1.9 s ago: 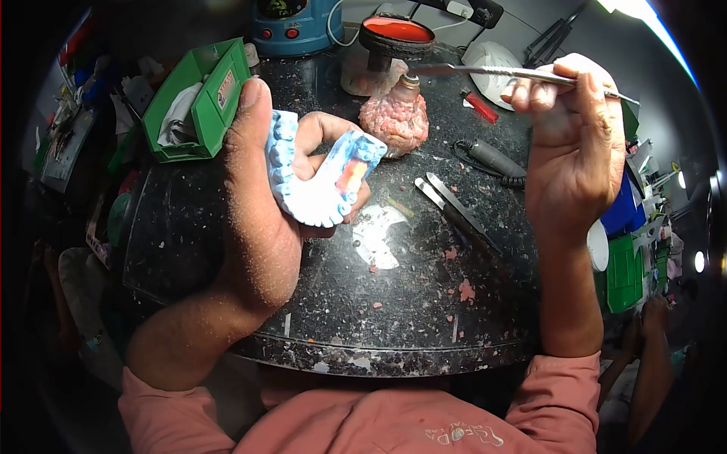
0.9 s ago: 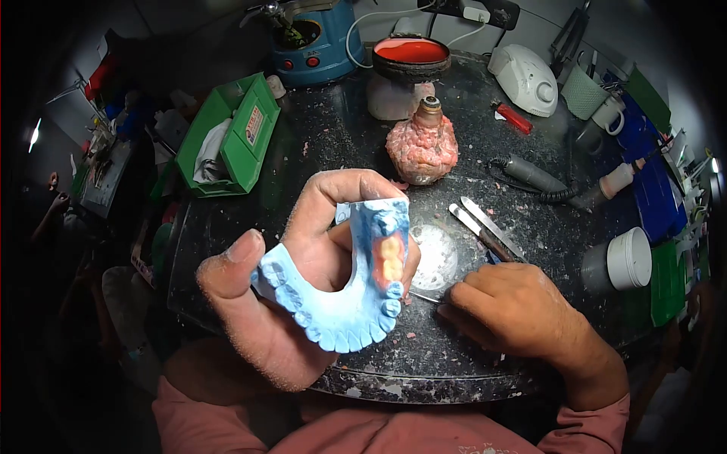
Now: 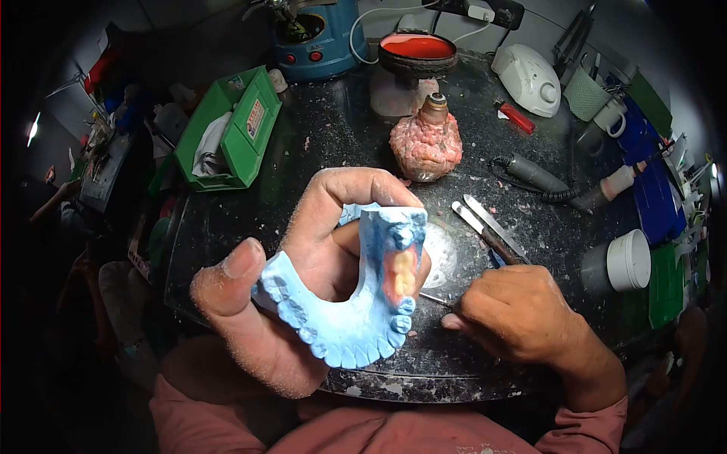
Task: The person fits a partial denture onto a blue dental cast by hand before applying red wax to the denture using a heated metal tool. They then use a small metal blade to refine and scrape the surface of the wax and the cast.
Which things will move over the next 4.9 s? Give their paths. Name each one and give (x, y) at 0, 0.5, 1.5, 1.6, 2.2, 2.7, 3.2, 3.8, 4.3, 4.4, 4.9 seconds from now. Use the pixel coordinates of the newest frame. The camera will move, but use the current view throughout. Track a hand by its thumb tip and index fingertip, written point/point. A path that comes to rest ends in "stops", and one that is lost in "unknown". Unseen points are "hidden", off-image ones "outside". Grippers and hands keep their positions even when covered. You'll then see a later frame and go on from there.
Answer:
blue dental cast with partial denture: (359, 312) (360, 312) (336, 220) (331, 207) (318, 192) (315, 195) (320, 199) (419, 338) (430, 353) stops
left hand: (209, 200)/(391, 187) (214, 201)/(392, 192) (282, 163)/(380, 185) (287, 163)/(372, 182) (281, 158)/(357, 169) (275, 157)/(358, 164) (279, 157)/(361, 164) (283, 330)/(401, 192) (241, 384)/(399, 213) (232, 377)/(397, 214) (356, 376)/(402, 208)
right hand: (448, 328)/(476, 314) (474, 315)/(504, 315) (477, 295)/(502, 300) (481, 285)/(505, 294) (484, 274)/(510, 286) (484, 279)/(502, 283) (481, 282)/(502, 284) outside/(470, 253) outside/(454, 289) outside/(445, 288) unknown

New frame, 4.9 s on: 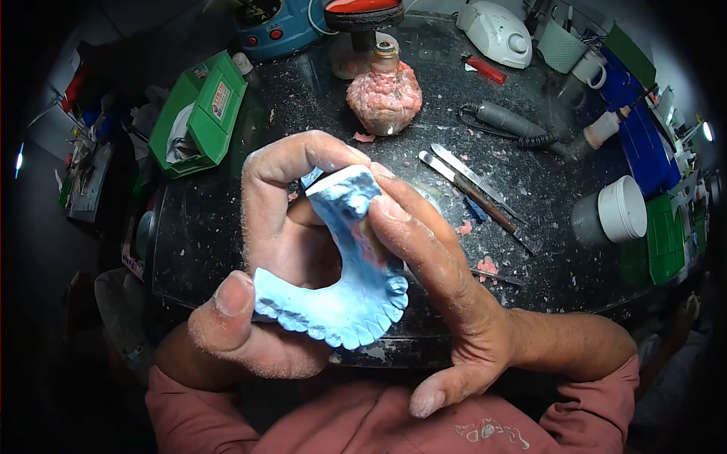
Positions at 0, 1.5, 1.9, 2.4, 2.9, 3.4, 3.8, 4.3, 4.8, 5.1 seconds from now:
blue dental cast with partial denture: (354, 279) (353, 284) (354, 280) (349, 274) (354, 288) (353, 305) (353, 308) (356, 292) (368, 292) (367, 291)
left hand: (222, 276)/(329, 135) (263, 229)/(320, 138) (236, 273)/(329, 139) (202, 270)/(330, 140) (200, 314)/(320, 141) (255, 333)/(334, 157) (261, 333)/(332, 161) (199, 338)/(316, 151) (263, 282)/(335, 150) (243, 322)/(335, 153)

